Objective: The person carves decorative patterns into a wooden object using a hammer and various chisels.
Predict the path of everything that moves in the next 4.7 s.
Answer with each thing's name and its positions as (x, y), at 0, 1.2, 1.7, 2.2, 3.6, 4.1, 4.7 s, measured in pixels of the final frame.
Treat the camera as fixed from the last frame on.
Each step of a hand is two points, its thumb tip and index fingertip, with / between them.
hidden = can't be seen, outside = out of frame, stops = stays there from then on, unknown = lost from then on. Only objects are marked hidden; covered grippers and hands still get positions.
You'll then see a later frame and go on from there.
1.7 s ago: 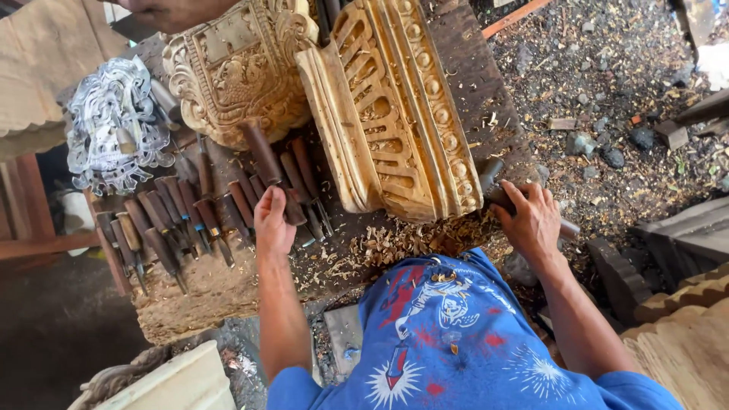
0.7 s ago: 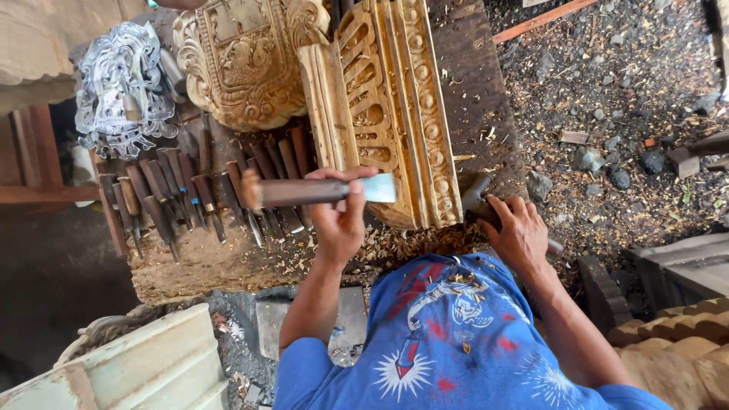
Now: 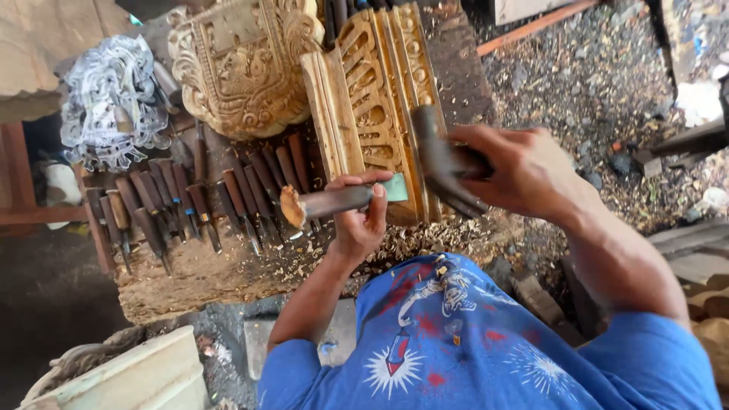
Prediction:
wide flat chisel with mushroomed wooden handle: (344, 198) (327, 194) (330, 201) (342, 209) (486, 144) (487, 150) (499, 229)
claw hammer: (461, 163) (365, 139) (319, 173) (370, 166) (726, 144) (717, 171) (705, 205)
left hand: (381, 185)/(363, 175) (382, 186)/(386, 184) (387, 192)/(389, 190) (391, 194)/(393, 192) (531, 153)/(516, 129) (522, 164)/(511, 138) (544, 257)/(528, 202)
right hand: (460, 173)/(461, 144) (313, 162)/(208, 126) (317, 222)/(166, 163) (361, 187)/(248, 178) (661, 147)/(681, 161) (684, 162)/(700, 175) (670, 158)/(685, 165)

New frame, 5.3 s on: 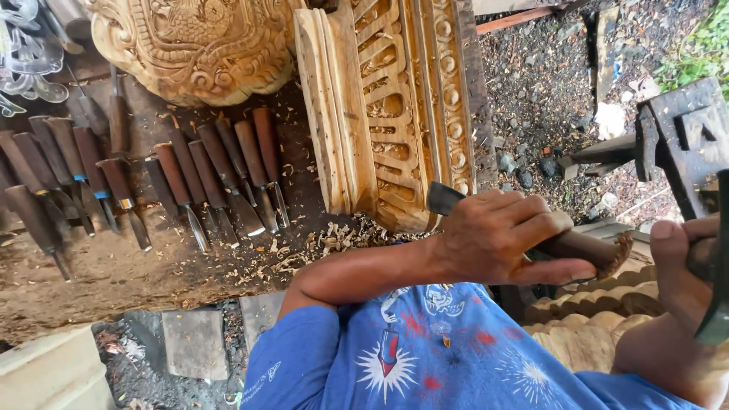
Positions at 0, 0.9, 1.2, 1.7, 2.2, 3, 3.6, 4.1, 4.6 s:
wide flat chisel with mushroomed wooden handle: (530, 231) (526, 228) (421, 240) (359, 224) (333, 208) (532, 219) (511, 184) (511, 178) (507, 176)
claw hammer: (713, 260) (682, 262) (595, 271) (561, 224) (539, 210) (660, 208) hidden hidden hidden
left hand: (583, 282)/(558, 232) (574, 269)/(554, 223) (460, 265)/(447, 207) (417, 229)/(409, 165) (380, 210)/(361, 190) (575, 263)/(557, 214) (559, 215)/(532, 172) (555, 207)/(530, 167) (548, 211)/(527, 172)
right hand: (664, 243)/(674, 255) (686, 211)/(641, 216) (573, 246)/(606, 213) (522, 226)/(542, 199) (503, 222)/(523, 213) (599, 208)/(651, 172) (650, 210)/(662, 218) (642, 208)/(655, 207) (624, 196)/(637, 185)

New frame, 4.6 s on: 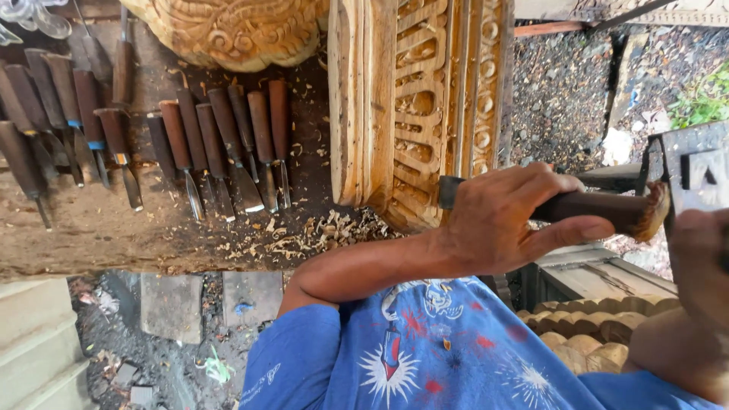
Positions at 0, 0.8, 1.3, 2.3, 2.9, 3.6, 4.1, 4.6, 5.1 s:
wide flat chisel with mushroomed wooden handle: (550, 205) (362, 128) (414, 167) (230, 140) (139, 157) (137, 168) stops
claw hammer: hidden (676, 260) (625, 265) (495, 214) (508, 219) (482, 208) stops
narrow chisel with long dark wooden handle: (215, 159) (215, 159) (215, 159) (215, 159) (215, 159) (165, 145) (449, 66) (445, 46) (446, 54)
left hand: (594, 251)/(571, 203) (423, 154)/(393, 116) (448, 174)/(424, 131) (260, 158)/(219, 122) (183, 162)/(160, 151) (185, 160)/(185, 156) (451, 93)/(454, 72) (456, 90)/(443, 42) (456, 93)/(443, 47)
right hand: (660, 241)/(674, 232) (616, 250)/(679, 220) (572, 249)/(622, 213) (464, 210)/(471, 194) (478, 209)/(477, 192) (521, 202)/(562, 158) outside outside outside

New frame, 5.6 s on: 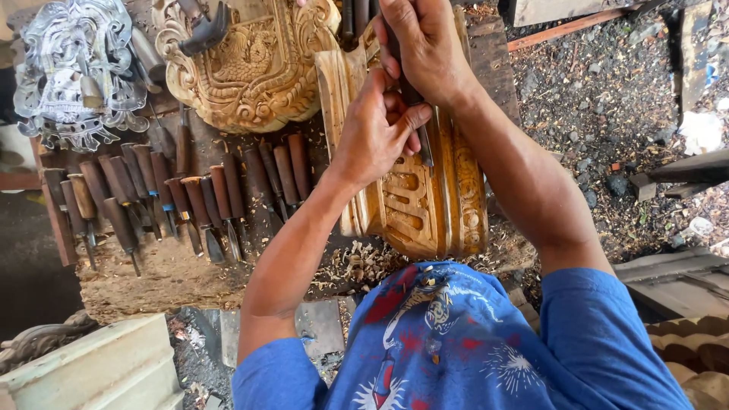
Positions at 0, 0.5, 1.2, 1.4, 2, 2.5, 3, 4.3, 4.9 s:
narrow chisel with long dark wooden handle: (410, 89) (412, 94) (417, 101) (415, 105) (417, 117) (419, 121) (419, 125) (447, 129) (532, 156)
left hand: (426, 112)/(408, 81) (424, 113)/(408, 79) (427, 128)/(416, 97) (425, 128)/(412, 88) (427, 137)/(416, 108) (429, 144)/(417, 102) (428, 149)/(415, 103) (442, 163)/(444, 124) (438, 176)/(440, 152)
right hand: outside/(383, 22) outside/(385, 27) (403, 18)/(394, 2) (399, 17)/outside (401, 31)/(387, 8) (404, 38)/(394, 13) (408, 45)/(399, 12) (467, 51)/(456, 36) (598, 93)/(595, 69)

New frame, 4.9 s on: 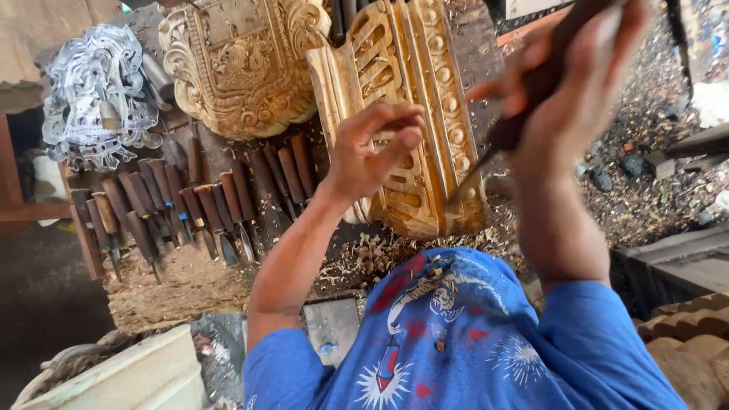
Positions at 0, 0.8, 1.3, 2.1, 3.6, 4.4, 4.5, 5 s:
narrow chisel with long dark wooden handle: (524, 108) (525, 69) (335, 178) hidden (362, 101) (412, 84) (411, 81) (412, 78)
left hand: (433, 141)/(434, 118) (421, 200)/(429, 171) (403, 188)/(394, 176) (399, 182)/(385, 176) (377, 129)/(364, 106) (431, 118)/(412, 78) (432, 118)/(412, 83) (428, 118)/(409, 87)
right hand: (587, 33)/(583, 8) outside (358, 196)/(319, 104) (247, 291)/(233, 223) (477, 52)/outside (383, 16)/outside (382, 18)/outside (379, 23)/outside

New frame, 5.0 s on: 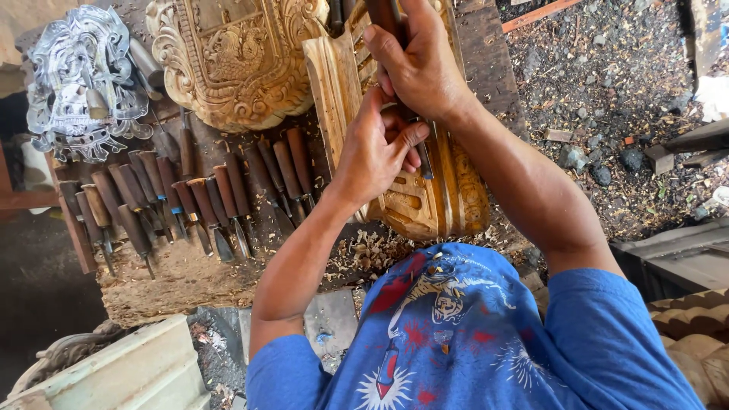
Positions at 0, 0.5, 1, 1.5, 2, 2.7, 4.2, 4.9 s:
narrow chisel with long dark wooden handle: (404, 85) (407, 87) (410, 93) (412, 102) (426, 118) (502, 103) (456, 41) (391, 15)
left hand: (422, 126)/(402, 94) (421, 127)/(404, 96) (424, 136)/(410, 97) (428, 148)/(412, 118) (435, 158)/(424, 126) (402, 154)/(398, 124) (389, 87)/(390, 66) (404, 39)/(385, 1)
right hand: (370, 29)/outside (375, 27)/outside (379, 33)/outside (386, 47)/(391, 1) (405, 64)/(409, 28) (511, 13)/(511, 20) outside outside

